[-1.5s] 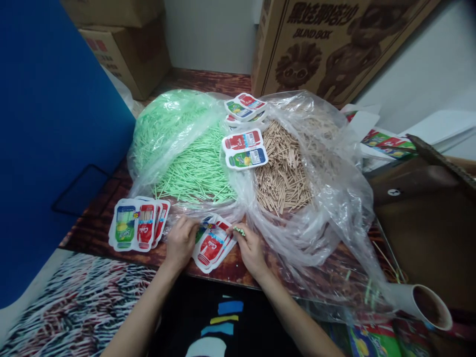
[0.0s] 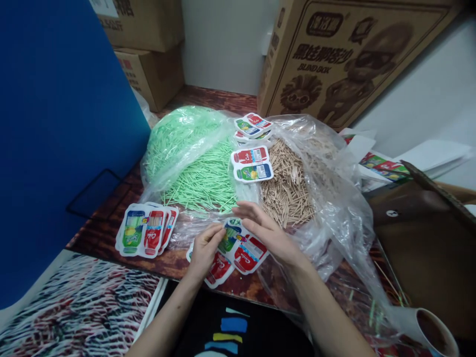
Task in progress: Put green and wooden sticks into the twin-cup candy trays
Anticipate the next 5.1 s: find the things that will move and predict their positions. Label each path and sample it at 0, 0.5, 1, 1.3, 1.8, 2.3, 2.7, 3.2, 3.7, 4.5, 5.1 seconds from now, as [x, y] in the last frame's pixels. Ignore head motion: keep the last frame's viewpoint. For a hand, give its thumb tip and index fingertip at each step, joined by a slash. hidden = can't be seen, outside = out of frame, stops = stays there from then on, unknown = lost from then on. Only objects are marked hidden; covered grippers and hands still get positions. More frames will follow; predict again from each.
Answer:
twin-bottle printed candy pack: [242, 246] [241, 250] [252, 256] [253, 253] [243, 248] [230, 245] [232, 247] [250, 243] [263, 228] [252, 228] [257, 229]
left hand: [225, 232]/[231, 230] [225, 240]/[224, 236] [249, 252]/[246, 255] [254, 249]/[251, 252] [244, 244]/[238, 249] [234, 243]/[229, 243] [236, 245]/[230, 244] [252, 243]/[243, 240] [263, 228]/[255, 225] [253, 227]/[248, 225] [256, 230]/[251, 229]
right hand: [242, 221]/[237, 208] [249, 238]/[249, 243] [254, 241]/[261, 257] [257, 240]/[259, 254] [298, 209]/[295, 217] [309, 225]/[306, 225] [314, 218]/[306, 204] [303, 208]/[297, 203] [301, 189]/[297, 191] [300, 177]/[304, 182] [299, 188]/[301, 192]

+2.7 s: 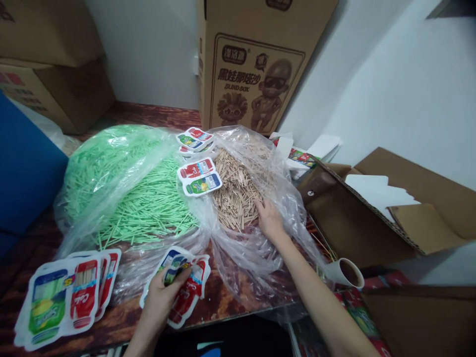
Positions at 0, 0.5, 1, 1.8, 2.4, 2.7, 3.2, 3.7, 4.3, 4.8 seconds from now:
twin-bottle printed candy pack: [187, 273] [203, 262] [210, 244] [202, 247] [208, 246] stops
bunch of wooden sticks: hidden hidden hidden [248, 189] [246, 195] [256, 192] [247, 220] [242, 225] stops
left hand: [192, 268]/[189, 268] [209, 259]/[203, 258] [216, 240]/[211, 239] [207, 243]/[205, 241] [212, 244]/[208, 244] [210, 245]/[206, 244] [215, 245]/[210, 250] [212, 246]/[207, 251] stops
right hand: [263, 213]/[255, 203] [254, 207]/[248, 204] [248, 190]/[245, 193] [245, 180]/[249, 184] [245, 191]/[248, 194] [259, 189]/[256, 191] [247, 220]/[243, 221] [244, 224]/[236, 224] [245, 223]/[240, 224] [243, 225]/[236, 226]

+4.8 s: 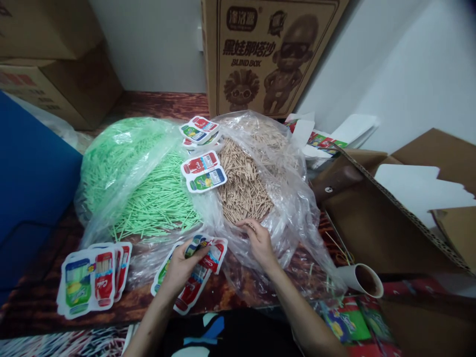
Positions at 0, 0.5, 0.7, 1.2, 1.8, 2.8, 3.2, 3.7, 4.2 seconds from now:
twin-bottle printed candy pack: [207, 251] [205, 252] [202, 252] [203, 251] [206, 250] [203, 245] [194, 246] [178, 259] [123, 274]
bunch of wooden sticks: [245, 226] [228, 232] [222, 233] [222, 234] [226, 231] [208, 233] [196, 242] hidden hidden
left hand: [209, 249]/[205, 253] [204, 250]/[201, 254] [202, 250]/[200, 253] [203, 250]/[202, 252] [207, 249]/[207, 250] [202, 245]/[203, 243] [192, 245]/[195, 242] [176, 259]/[179, 262] [109, 275]/[111, 267]
right hand: [245, 226]/[238, 226] [224, 231]/[216, 233] [216, 232]/[209, 235] [216, 234]/[208, 237] [220, 231]/[213, 235] [208, 236]/[206, 230] [204, 239]/[198, 238] [185, 260]/[177, 264] [187, 247]/[183, 249]

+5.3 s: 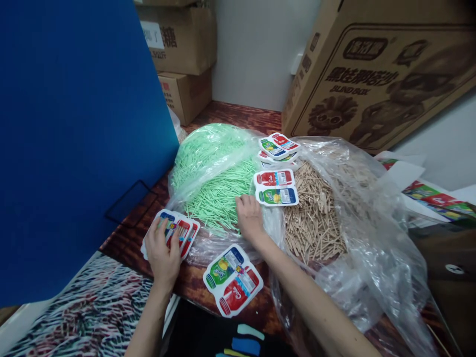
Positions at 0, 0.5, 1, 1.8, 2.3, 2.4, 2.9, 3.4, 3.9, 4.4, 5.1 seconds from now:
twin-bottle printed candy pack: [233, 281] [233, 281] [233, 281] [233, 281] [240, 283] [237, 284] [230, 279] [228, 279] [229, 274] [235, 276] [248, 284]
bunch of green sticks: hidden hidden hidden [254, 227] [269, 267] [267, 271] [268, 272] [268, 275] [269, 274] [270, 261] [256, 228]
left hand: [177, 232]/[168, 218] [195, 233]/[195, 223] [213, 234]/[215, 226] [238, 195]/[235, 187] [229, 262]/[226, 256] [225, 263]/[224, 266] [218, 260]/[222, 255] [216, 261]/[222, 256] [216, 257]/[221, 249] [221, 258]/[225, 253] [236, 258]/[240, 256]
right hand: [240, 207]/[236, 202] [238, 205]/[234, 202] [243, 190]/[246, 192] [250, 236]/[250, 241] [264, 267]/[265, 249] [264, 268]/[257, 263] [262, 271]/[254, 269] [262, 272]/[254, 269] [262, 270]/[254, 271] [263, 261]/[256, 256] [260, 215]/[254, 219]

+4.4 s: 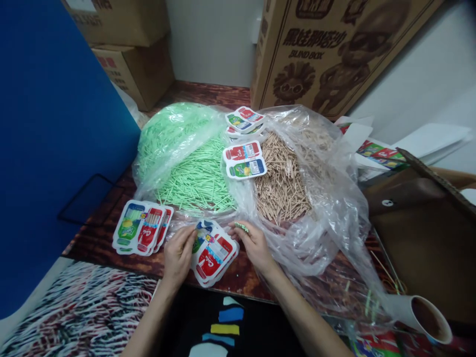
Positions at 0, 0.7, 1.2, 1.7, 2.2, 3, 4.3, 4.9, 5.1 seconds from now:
twin-bottle printed candy pack: [210, 248] [222, 251] [234, 252] [238, 239] [237, 252] [247, 248] [234, 242] [236, 245] [255, 254]
bunch of green sticks: [242, 227] [222, 198] [232, 211] [229, 230] [227, 240] hidden hidden hidden hidden
left hand: [195, 235]/[199, 229] [209, 231]/[214, 229] [219, 231]/[223, 228] [222, 223]/[225, 224] [235, 260]/[231, 252] [252, 245]/[249, 247] [239, 241]/[236, 239] [240, 243]/[236, 245] [257, 251]/[258, 255]
right hand: [235, 228]/[229, 226] [223, 184]/[220, 190] [228, 213]/[221, 210] [239, 224]/[228, 218] [243, 236]/[232, 226] [255, 233]/[262, 248] [291, 203]/[284, 202] [290, 192]/[288, 195] [296, 194]/[295, 200]

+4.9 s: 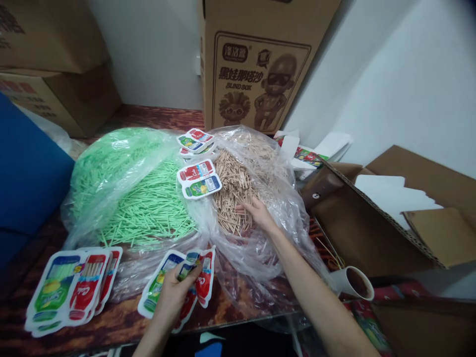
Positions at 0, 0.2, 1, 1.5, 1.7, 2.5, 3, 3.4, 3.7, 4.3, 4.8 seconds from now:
twin-bottle printed candy pack: [197, 272] [215, 275] [242, 278] [230, 276] [226, 275] [209, 246] [208, 240] [194, 250] [200, 247] [205, 255] [195, 258]
bunch of wooden sticks: [242, 206] [248, 205] [247, 227] [243, 228] [246, 227] [238, 229] [239, 232] [243, 234] [244, 235] [234, 235] [225, 238]
left hand: [201, 268]/[199, 270] [217, 272]/[220, 275] [233, 279]/[248, 277] [219, 282]/[234, 276] [219, 280]/[231, 275] [212, 242]/[215, 230] [212, 238]/[211, 237] [199, 249]/[196, 242] [205, 245]/[202, 244] [209, 253]/[210, 253] [198, 256]/[202, 254]
right hand: [243, 202]/[243, 205] [248, 203]/[249, 209] [248, 222]/[246, 222] [245, 228]/[243, 221] [248, 224]/[244, 223] [233, 226]/[237, 232] [236, 233]/[235, 234] [243, 233]/[238, 234] [243, 234]/[235, 235] [230, 235]/[221, 237] [220, 237]/[211, 240]

